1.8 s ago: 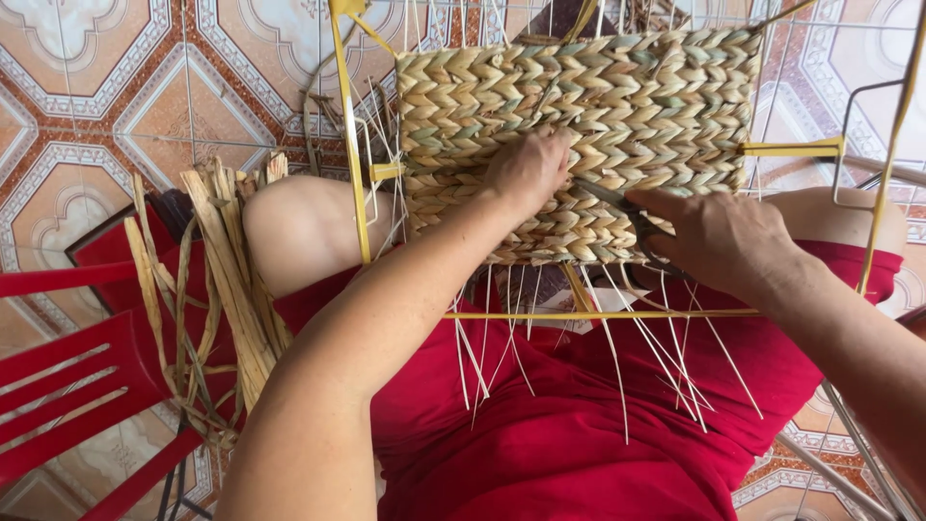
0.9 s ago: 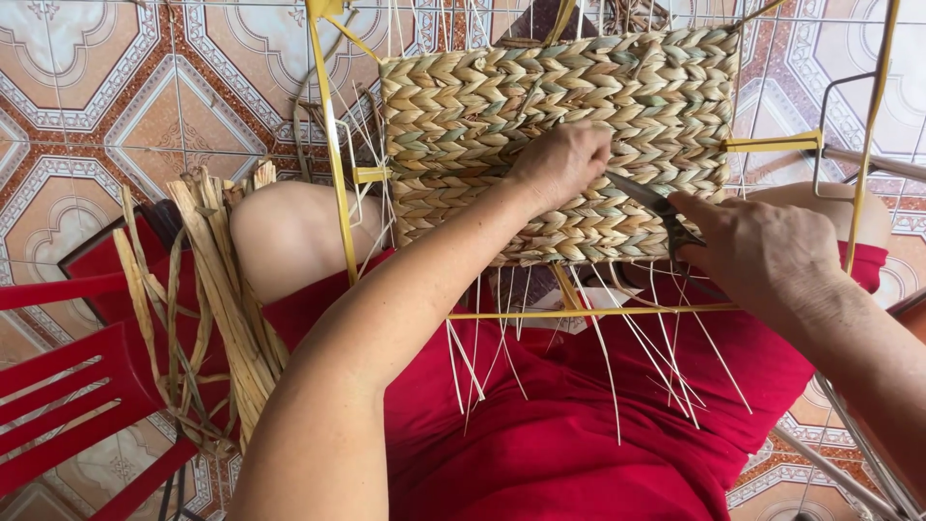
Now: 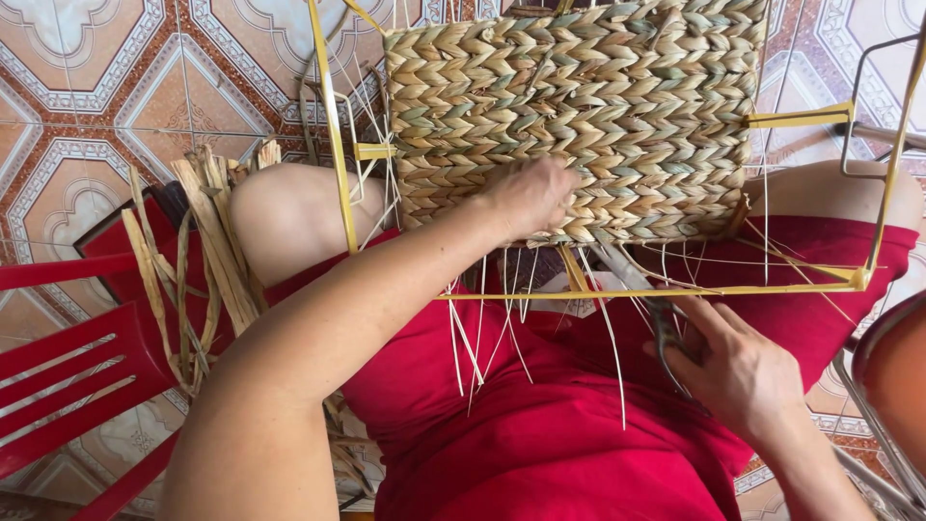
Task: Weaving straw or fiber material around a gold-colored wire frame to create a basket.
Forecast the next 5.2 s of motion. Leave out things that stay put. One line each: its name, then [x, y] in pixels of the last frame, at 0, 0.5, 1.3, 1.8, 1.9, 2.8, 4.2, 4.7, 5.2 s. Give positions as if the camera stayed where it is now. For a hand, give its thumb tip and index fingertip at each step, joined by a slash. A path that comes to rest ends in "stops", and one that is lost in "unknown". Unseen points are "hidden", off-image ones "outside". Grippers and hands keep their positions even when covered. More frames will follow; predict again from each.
dark-handled metal scissors: [651, 304] [627, 270] [615, 281] [590, 263] [590, 261] [610, 269] [624, 273] [616, 274] [611, 262]
left hand: [556, 210]/[554, 200] [571, 206]/[564, 199] [548, 217]/[547, 209] [538, 219]/[540, 210] [536, 218]/[540, 207] [539, 222]/[533, 221] [549, 245]/[538, 239] [517, 238]/[520, 236] [535, 223]/[535, 229]
right hand: [649, 353]/[666, 290] [635, 322]/[644, 257] [629, 334]/[629, 271] [605, 302]/[604, 248] [607, 302]/[600, 242] [631, 313]/[620, 254] [654, 324]/[637, 261] [657, 330]/[630, 258] [644, 311]/[621, 248]

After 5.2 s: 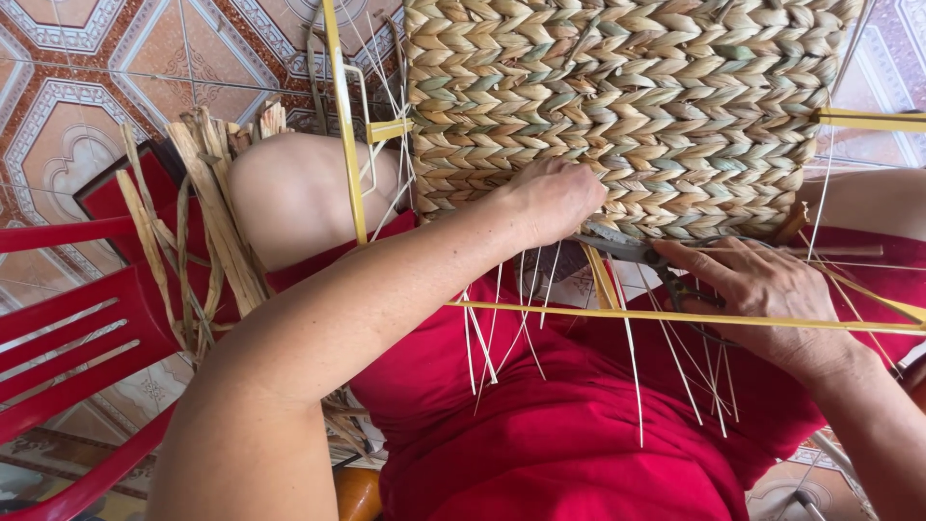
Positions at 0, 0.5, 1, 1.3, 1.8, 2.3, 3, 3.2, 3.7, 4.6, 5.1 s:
woven straw basket on gold wire frame: [616, 107] [620, 105] [619, 99] [619, 99] [619, 96] [624, 94] [626, 97] [624, 93] [621, 87] stops
dark-handled metal scissors: [648, 255] [652, 255] [651, 253] [657, 248] [655, 251] [629, 245] [607, 241] [601, 235] [600, 235] [548, 207] [550, 220]
left hand: [565, 204]/[565, 211] [583, 213]/[583, 219] [561, 193]/[573, 187] [541, 207]/[548, 194] [552, 194]/[555, 206] [557, 219]/[548, 207] [522, 178]/[528, 171] [524, 165]/[531, 159] [499, 155]/[499, 149] [470, 161]/[469, 143] [465, 173]/[463, 151]
right hand: [678, 310]/[662, 240] [687, 298]/[651, 232] [680, 308]/[658, 235] [679, 303]/[663, 234] [680, 301]/[658, 236] [654, 277]/[623, 222] [634, 278]/[606, 225] [624, 275]/[603, 220] [629, 272]/[614, 219] [575, 240]/[544, 189] [591, 242]/[556, 204]

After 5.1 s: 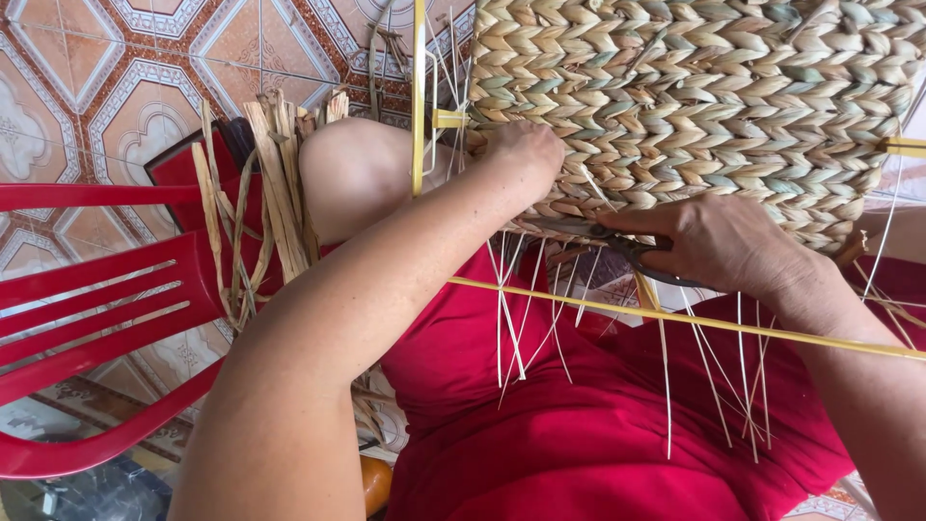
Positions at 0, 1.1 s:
dark-handled metal scissors: [600, 233] [699, 238]
left hand: [515, 180]/[516, 158] [537, 170]/[535, 169]
right hand: [640, 259]/[608, 219] [703, 278]/[692, 230]

